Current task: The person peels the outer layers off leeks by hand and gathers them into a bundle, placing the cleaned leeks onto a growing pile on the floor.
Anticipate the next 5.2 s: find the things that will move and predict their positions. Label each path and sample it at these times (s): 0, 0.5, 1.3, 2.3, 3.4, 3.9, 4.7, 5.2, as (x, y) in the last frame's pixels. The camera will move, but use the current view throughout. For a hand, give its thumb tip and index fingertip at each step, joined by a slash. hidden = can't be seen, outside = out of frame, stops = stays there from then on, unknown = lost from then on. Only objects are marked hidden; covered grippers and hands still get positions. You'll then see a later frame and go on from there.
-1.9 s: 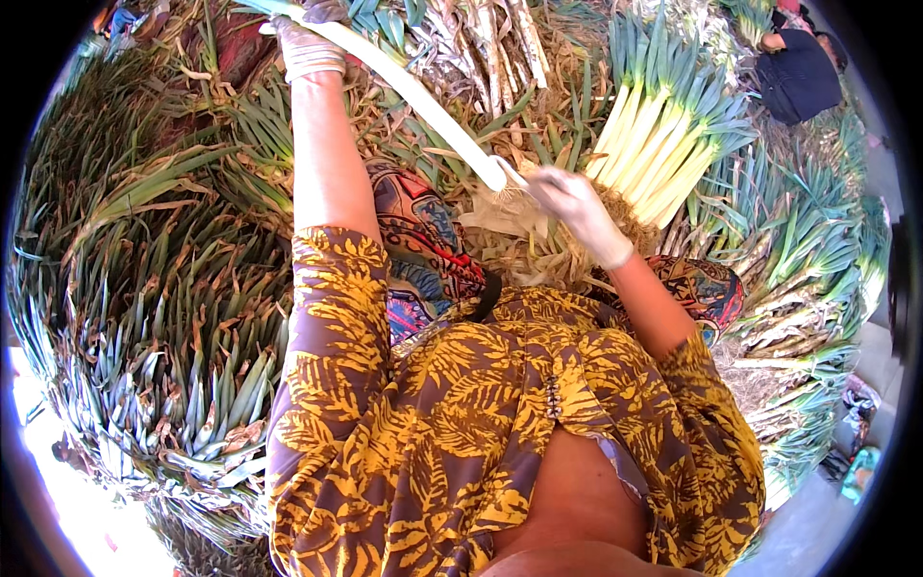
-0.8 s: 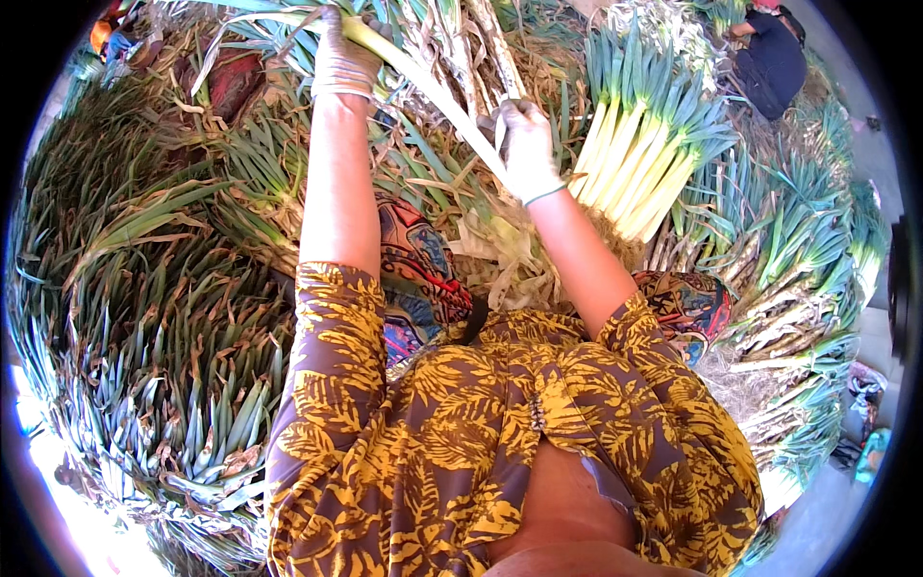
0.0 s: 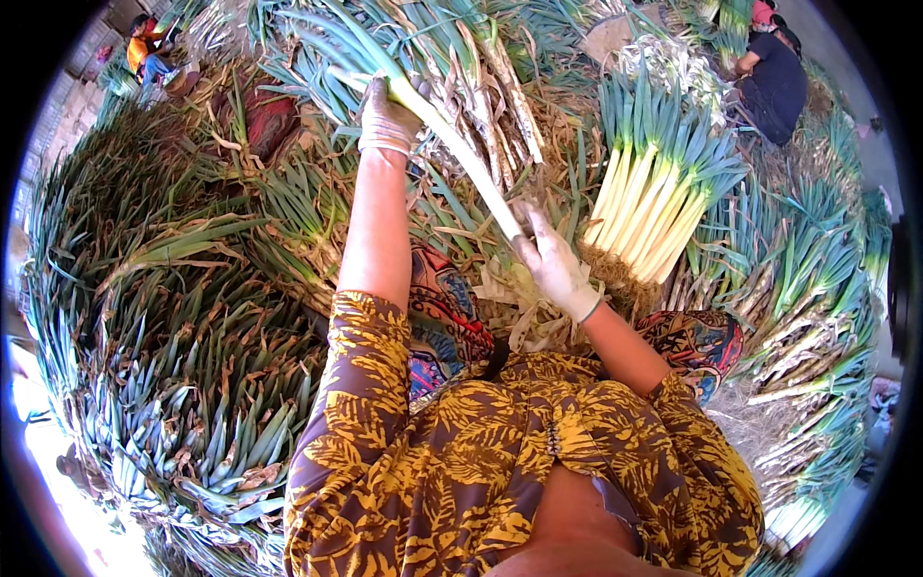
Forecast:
long leek with green leaves: (425, 113) (482, 101) (468, 13) (370, 97) (427, 93) (407, 110) (465, 159) (744, 142)
left hand: (385, 74)/(404, 70) (464, 93)/(471, 100) (534, 229)/(523, 228) (328, 69)/(357, 64) (395, 56)/(432, 66) (369, 56)/(406, 60) (337, 101)/(347, 94) (326, 110)/(328, 116)
right hand: (526, 237)/(531, 202) (546, 222)/(555, 197) (554, 128)/(571, 101) (535, 282)/(533, 281) (494, 150)/(495, 146) (542, 258)/(542, 255) (582, 275)/(587, 239) (729, 246)/(739, 221)

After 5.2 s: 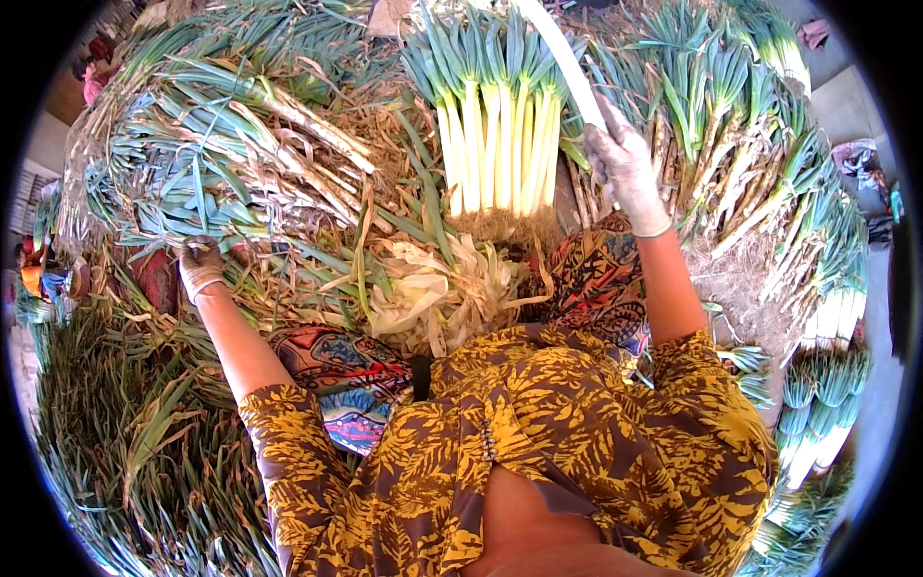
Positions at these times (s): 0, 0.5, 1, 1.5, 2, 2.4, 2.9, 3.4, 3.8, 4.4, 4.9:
long leek with green leaves: (545, 26) (322, 110) (332, 223) (535, 42) (520, 114) (522, 98) (500, 109) (501, 114) (501, 114) hidden hidden
left hand: (184, 243)/(188, 248) (232, 175)/(258, 170) (200, 251)/(203, 247) (197, 228)/(202, 227) (333, 196)/(314, 182) (473, 196)/(453, 184) (473, 192)/(449, 185) (480, 195)/(452, 175) (452, 164)/(431, 157) (273, 196)/(278, 187) (287, 203)/(287, 196)
right hand: (586, 134)/(585, 102) (443, 203)/(434, 172) (492, 218)/(465, 194) (544, 95)/(554, 74) (500, 193)/(525, 173) (505, 162)/(528, 142) (490, 193)/(506, 177) (497, 195)/(507, 172) (498, 221)/(505, 222) (485, 244)/(486, 246) (489, 179)/(490, 177)

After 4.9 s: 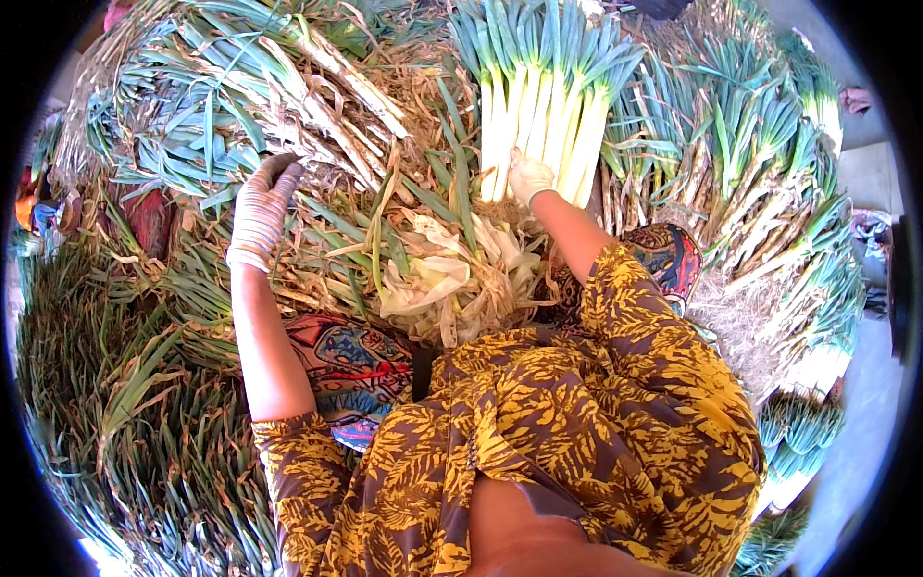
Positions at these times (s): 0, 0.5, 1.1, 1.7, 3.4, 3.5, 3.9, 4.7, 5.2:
long leek with green leaves: hidden (276, 90) (264, 82) (138, 293) (185, 224) (188, 222) (158, 240) (107, 203) (144, 213)
left hand: (296, 168)/(296, 158) (304, 171)/(298, 163) (324, 165)/(316, 159) (302, 125)/(312, 124) (152, 193)/(178, 166) (153, 187)/(179, 162) (224, 158)/(218, 130) (289, 131)/(290, 133) (200, 147)/(220, 116)
right hand: (516, 160)/(518, 156) (525, 157)/(528, 158) (349, 142)/(362, 124) (403, 231)/(398, 222) (416, 233)/(425, 217) (397, 221)/(405, 207) (359, 233)/(356, 233) (348, 190)/(353, 175) (368, 226)/(371, 214)

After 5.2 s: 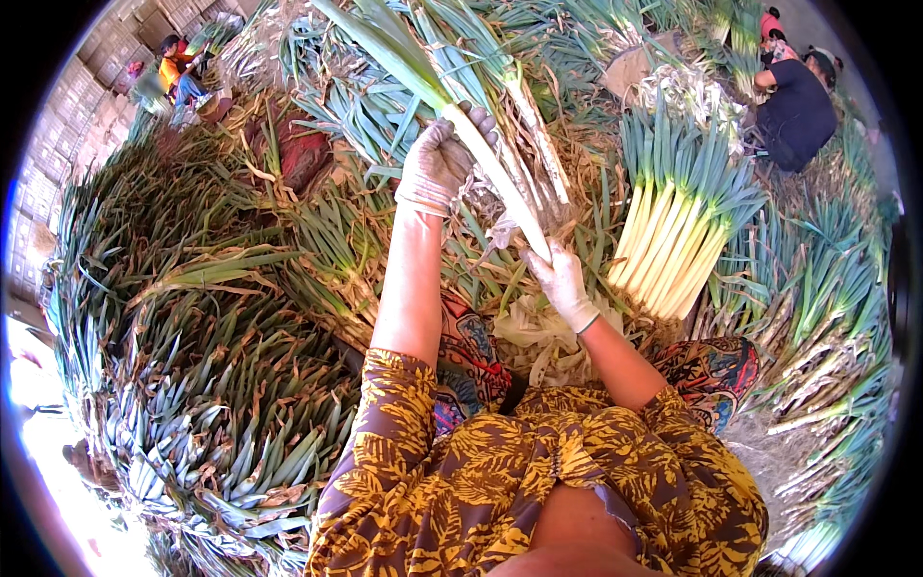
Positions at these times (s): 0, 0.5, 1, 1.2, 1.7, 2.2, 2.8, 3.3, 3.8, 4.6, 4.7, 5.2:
long leek with green leaves: (460, 124) (446, 114) (475, 95) (457, 113) (477, 145) (460, 155) (429, 157) (418, 180) (389, 194) (421, 211) (385, 220) (413, 188)
left hand: (443, 118)/(467, 107) (431, 111)/(457, 101) (495, 153)/(497, 160) (432, 113)/(454, 123) (464, 114)/(486, 112) (431, 110)/(459, 107) (392, 113)/(428, 109) (351, 121)/(394, 127) (312, 143)/(351, 140) (357, 152)/(385, 158) (321, 170)/(351, 170) (357, 123)/(389, 125)
right hand: (528, 255)/(532, 248) (509, 243)/(523, 238) (537, 218)/(551, 206) (532, 241)/(547, 231) (491, 157)/(499, 153) (507, 148)/(503, 146) (515, 166)/(507, 168) (535, 249)/(531, 235) (588, 314)/(584, 311) (595, 353)/(582, 347) (624, 360)/(615, 354) (534, 248)/(545, 217)

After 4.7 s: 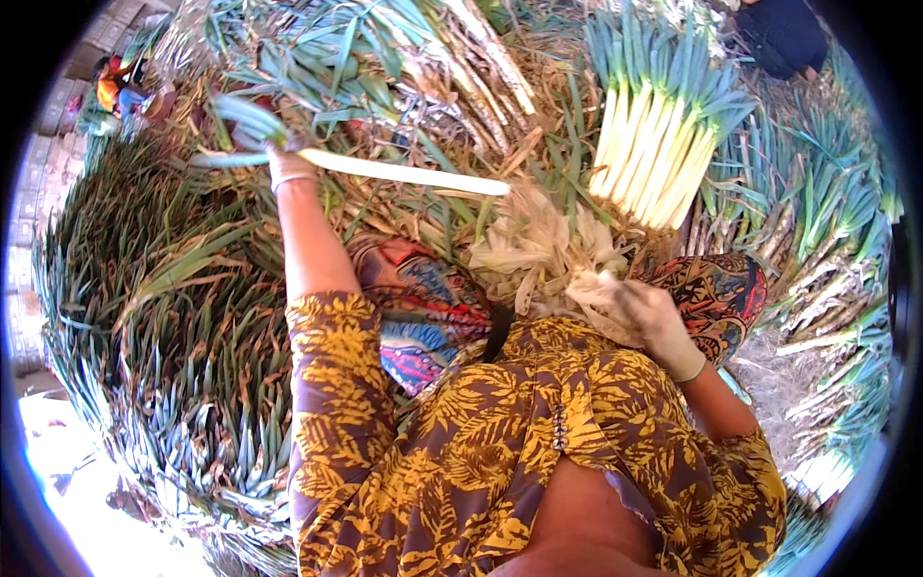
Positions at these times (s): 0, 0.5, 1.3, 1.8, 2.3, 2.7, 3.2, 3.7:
long leek with green leaves: (340, 163) (363, 123) (699, 126) (682, 132) hidden hidden hidden hidden
left hand: (264, 130)/(295, 121) (287, 73)/(323, 66) (506, 80)/(512, 70) (496, 79)/(502, 70) (456, 83)/(461, 72) (451, 83)/(455, 72) (398, 66)/(395, 51) (395, 74)/(387, 64)
right hand: (615, 284)/(604, 275) (496, 164)/(506, 129) (655, 185)/(676, 180) (660, 204)/(670, 206) (633, 223)/(634, 221) (653, 214)/(668, 220) (528, 123)/(531, 119) (477, 109)/(489, 99)

